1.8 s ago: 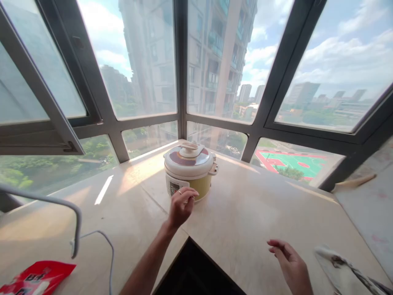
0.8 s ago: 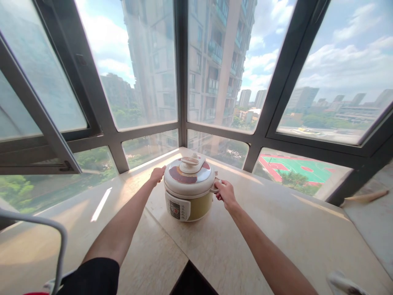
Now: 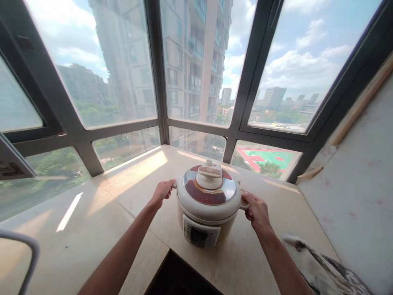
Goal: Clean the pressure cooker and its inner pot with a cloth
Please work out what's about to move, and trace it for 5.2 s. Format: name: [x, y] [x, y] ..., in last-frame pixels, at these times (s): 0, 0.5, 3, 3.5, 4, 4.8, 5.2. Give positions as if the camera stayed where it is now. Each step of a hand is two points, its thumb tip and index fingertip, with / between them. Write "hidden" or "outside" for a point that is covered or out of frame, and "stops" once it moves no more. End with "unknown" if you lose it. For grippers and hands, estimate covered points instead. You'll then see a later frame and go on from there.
cream and olive pressure cooker body: [207, 220] [239, 239] [235, 238] [235, 238] [238, 241] stops
white and maroon cooker lid: [209, 188] [245, 203] [243, 202] [243, 202] [244, 205] stops
left hand: [177, 180]/[171, 188] [205, 188]/[202, 196] unknown
right hand: [243, 193]/[242, 194] [292, 216]/[286, 213] [285, 215]/[282, 213] [286, 213]/[283, 213] [291, 214]/[285, 214] [276, 180]/[270, 179] [228, 185]/[238, 180]

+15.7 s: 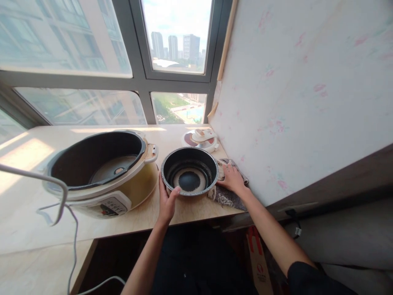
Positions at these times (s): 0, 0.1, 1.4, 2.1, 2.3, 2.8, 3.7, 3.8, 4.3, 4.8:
gray-purple patterned cloth: [228, 187] [229, 186] [238, 186] [240, 173] [238, 178] [239, 197] [253, 196] [255, 197] [248, 199] [247, 202]
left hand: [177, 185]/[162, 170] [178, 185]/[163, 169] [234, 195]/[224, 185] [226, 176]/[236, 176] [229, 177]/[238, 178] [237, 197]/[231, 186] [247, 201]/[235, 180] [251, 202]/[234, 180] [245, 194]/[242, 184] [247, 201]/[239, 185]
right hand: [215, 181]/[222, 165] [217, 179]/[222, 166] [241, 179]/[242, 175] [240, 178]/[239, 175] [240, 189]/[237, 177] [246, 195]/[253, 180] [263, 190]/[252, 184] [265, 190]/[253, 184] [251, 195]/[242, 181] [249, 201]/[241, 187]

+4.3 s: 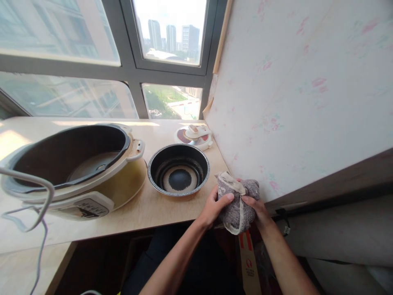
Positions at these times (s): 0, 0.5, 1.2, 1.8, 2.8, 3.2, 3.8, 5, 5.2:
gray-purple patterned cloth: [238, 202] [236, 206] [235, 164] [178, 162] [189, 180] [172, 169] [175, 176] [206, 162] [201, 175]
left hand: [235, 196]/[234, 185] [236, 203]/[231, 186] [155, 192]/[147, 184] [157, 175]/[150, 162] [157, 176]/[152, 162] [158, 179]/[152, 161] [149, 172]/[151, 162] [159, 176]/[152, 162] [159, 176]/[152, 162]
right hand: [242, 197]/[234, 181] [239, 203]/[232, 188] [234, 159]/[239, 151] [168, 155]/[173, 145] [194, 180]/[186, 178] [174, 169]/[167, 167] [172, 182]/[166, 172] [195, 161]/[195, 159] [191, 171]/[189, 169]

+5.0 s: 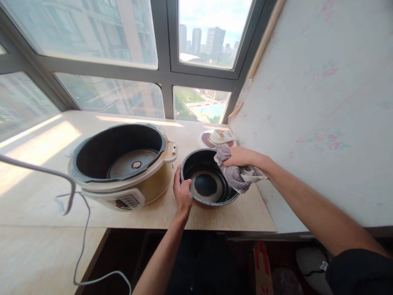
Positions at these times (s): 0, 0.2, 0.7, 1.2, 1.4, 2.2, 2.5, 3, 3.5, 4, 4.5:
black inner pot: [210, 178] [210, 178] [213, 178] [212, 176] [212, 176] [218, 182] stops
gray-purple patterned cloth: [236, 170] [231, 184] [199, 182] [196, 172] [196, 175] [209, 177] [208, 189] [208, 182] [208, 175] [206, 189] [221, 194]
left hand: [188, 179]/[181, 164] [188, 179]/[182, 164] [180, 175]/[180, 165] [172, 178]/[180, 164] [173, 178]/[180, 164] [194, 179]/[195, 165] [192, 177]/[191, 166] stops
right hand: [225, 168]/[223, 166] [220, 179]/[218, 176] [190, 173]/[191, 166] [186, 163]/[192, 155] [187, 175]/[189, 164] [208, 173]/[205, 167] [199, 192]/[196, 185] unknown

